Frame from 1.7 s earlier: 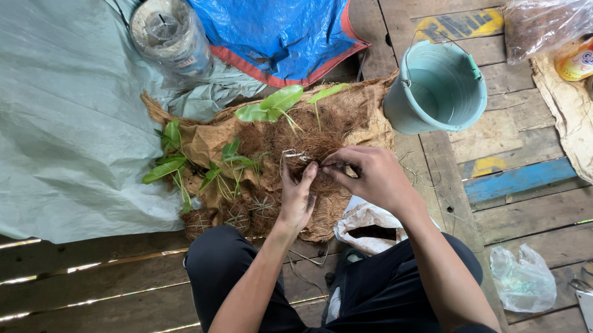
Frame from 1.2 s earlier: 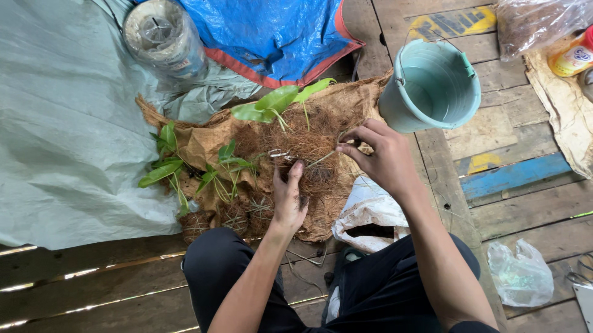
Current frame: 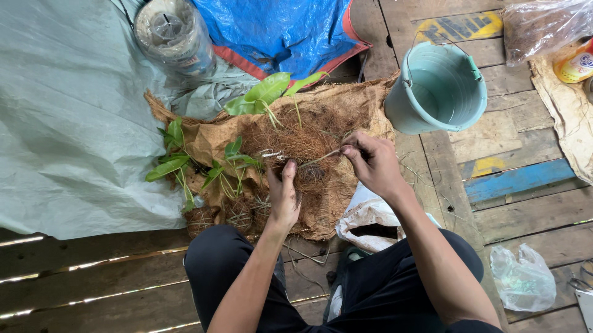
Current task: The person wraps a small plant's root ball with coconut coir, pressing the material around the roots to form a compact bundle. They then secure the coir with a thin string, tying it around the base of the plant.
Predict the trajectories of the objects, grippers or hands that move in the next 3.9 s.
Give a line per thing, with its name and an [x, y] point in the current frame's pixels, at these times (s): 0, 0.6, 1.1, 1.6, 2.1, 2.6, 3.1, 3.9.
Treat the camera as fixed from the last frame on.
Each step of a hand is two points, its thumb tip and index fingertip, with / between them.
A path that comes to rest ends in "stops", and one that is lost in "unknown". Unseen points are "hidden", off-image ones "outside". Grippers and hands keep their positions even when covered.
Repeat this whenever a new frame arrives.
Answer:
leafy plant with coir-wrapped root ball: [302, 155] [306, 157] [308, 161] [317, 161] [317, 162] [313, 171] [316, 168] [286, 150]
thin pale green string: [322, 157] [324, 159] [322, 162] [326, 159] [326, 157] [324, 165] [322, 161] [291, 143]
left hand: [290, 167]/[271, 164] [299, 166]/[274, 155] [298, 173]/[275, 160] [306, 165]/[302, 168] [316, 174]/[291, 148] [314, 186]/[306, 159] [316, 184]/[309, 179] [290, 159]/[285, 153]
right hand: [343, 150]/[344, 149] [347, 142]/[346, 145] [332, 151]/[337, 154] [339, 144]/[328, 148] [346, 143]/[335, 150] [335, 152]/[336, 143] [343, 146]/[332, 145] [317, 185]/[320, 182]

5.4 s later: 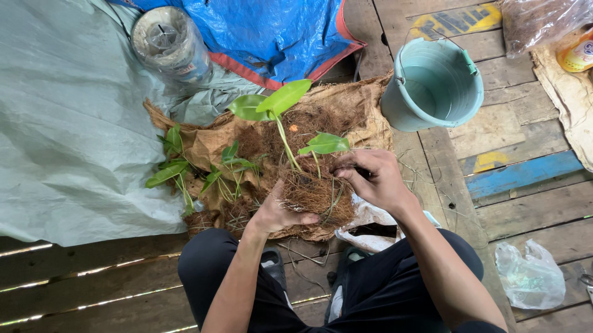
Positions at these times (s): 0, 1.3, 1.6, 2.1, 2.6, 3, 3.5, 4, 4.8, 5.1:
leafy plant with coir-wrapped root ball: [315, 192] [318, 192] [319, 186] [297, 162] [289, 158] [287, 156] [288, 155] [295, 156] [325, 156] [323, 161]
thin pale green string: [334, 199] [337, 197] [335, 189] [300, 161] [292, 158] [297, 156] [304, 152] [305, 150] [305, 147] [304, 156]
left hand: [317, 222]/[312, 173] [317, 221]/[310, 167] [314, 210]/[300, 172] [285, 170]/[284, 160] [278, 163]/[275, 152] [290, 164]/[281, 151] [305, 164]/[260, 144] [308, 172]/[271, 144] [307, 165]/[274, 134] [302, 175]/[280, 136]
right hand: [338, 172]/[337, 164] [321, 162]/[322, 155] [320, 160]/[323, 156] [329, 163]/[324, 153] [332, 168]/[331, 162] [328, 169]/[332, 164] [318, 167]/[325, 161] [316, 154]/[314, 146] [349, 143]/[327, 152] [341, 150]/[327, 162]

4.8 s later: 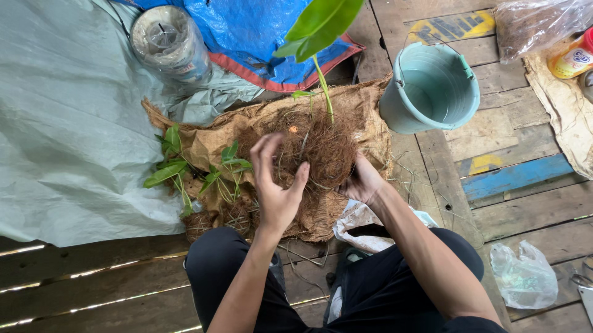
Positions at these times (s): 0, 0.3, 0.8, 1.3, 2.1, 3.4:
leafy plant with coir-wrapped root ball: [324, 157] [323, 162] [312, 171] [309, 175] [308, 173] [304, 148]
thin pale green string: [305, 148] [304, 157] [291, 167] [289, 169] [326, 154] [317, 155]
left hand: [309, 165]/[276, 135] [304, 175]/[281, 137] [308, 180]/[311, 171] [298, 182]/[302, 174] [306, 180]/[306, 172] [293, 154]/[280, 157]
right hand: [348, 144]/[327, 153] [341, 151]/[326, 163] [340, 166]/[330, 171] [338, 163]/[332, 150] [340, 147]/[346, 156] [325, 180]/[330, 172]

